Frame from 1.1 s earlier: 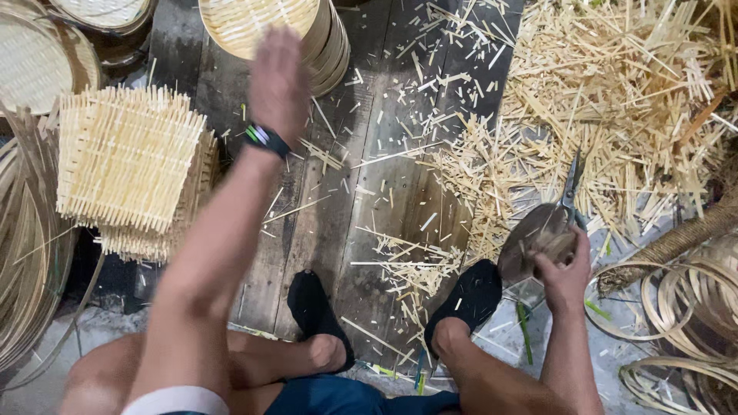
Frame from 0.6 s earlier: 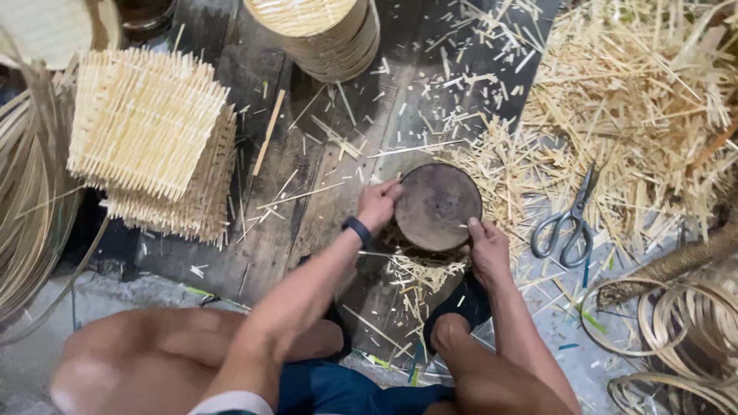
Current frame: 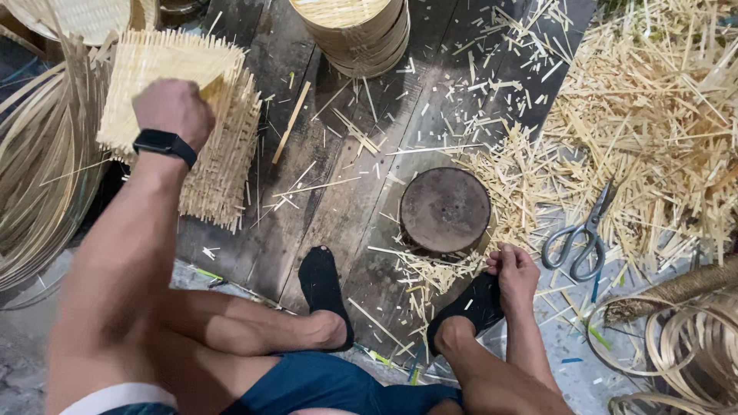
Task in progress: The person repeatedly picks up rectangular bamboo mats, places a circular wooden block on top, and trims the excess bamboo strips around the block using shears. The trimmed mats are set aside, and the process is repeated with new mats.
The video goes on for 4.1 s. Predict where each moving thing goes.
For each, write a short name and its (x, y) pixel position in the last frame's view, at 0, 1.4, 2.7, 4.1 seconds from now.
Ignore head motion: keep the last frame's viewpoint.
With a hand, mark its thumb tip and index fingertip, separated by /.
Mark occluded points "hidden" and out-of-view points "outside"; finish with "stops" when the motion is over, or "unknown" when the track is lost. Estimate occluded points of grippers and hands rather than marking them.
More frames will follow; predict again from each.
woven bamboo mat: (167, 86) (426, 202) (443, 219) (443, 219)
bamboo ring: hidden hidden (470, 254) (443, 213)
left hand: (200, 98)/(198, 109) (387, 190)/(368, 168) (428, 180)/(409, 201) (401, 196)/(397, 186)
right hand: (507, 246)/(499, 246) (555, 261)/(575, 262) (567, 224)/(555, 261) (490, 225)/(498, 220)

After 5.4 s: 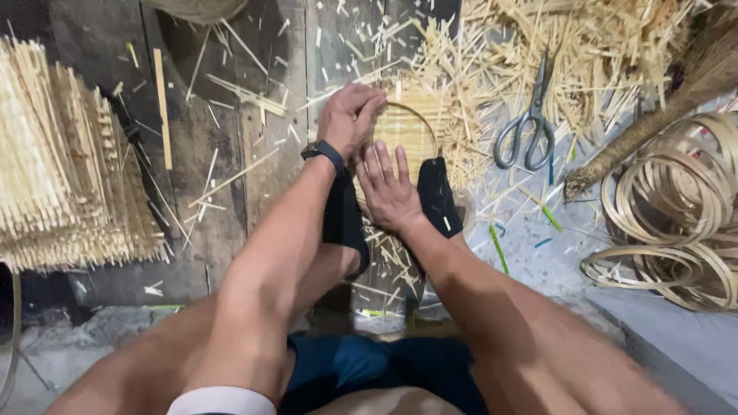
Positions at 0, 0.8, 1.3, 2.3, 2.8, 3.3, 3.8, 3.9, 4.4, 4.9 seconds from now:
metal shears: (534, 115) (534, 115) (534, 115) (481, 180) (462, 159) (457, 156) stops
woven bamboo mat: (398, 138) (389, 153) (402, 183) (396, 169) (396, 170) (400, 174) (397, 173) (393, 175) stops
left hand: (379, 103)/(380, 95) (380, 106)/(376, 104) (380, 199)/(394, 191) (417, 191)/(398, 129) (416, 187)/(389, 130) (409, 202)/(409, 132) (411, 198)/(400, 135) (407, 202)/(402, 137) (396, 211)/(419, 148) (415, 206)/(402, 139)
right hand: (357, 203)/(357, 160) (429, 90)/(420, 95) (561, 201)/(566, 196) (476, 198)/(498, 180) (469, 176)/(489, 166) (467, 174)/(494, 164) (472, 171)/(489, 160) (475, 168)/(489, 158) (471, 170)/(495, 157) (462, 173)/(491, 154)

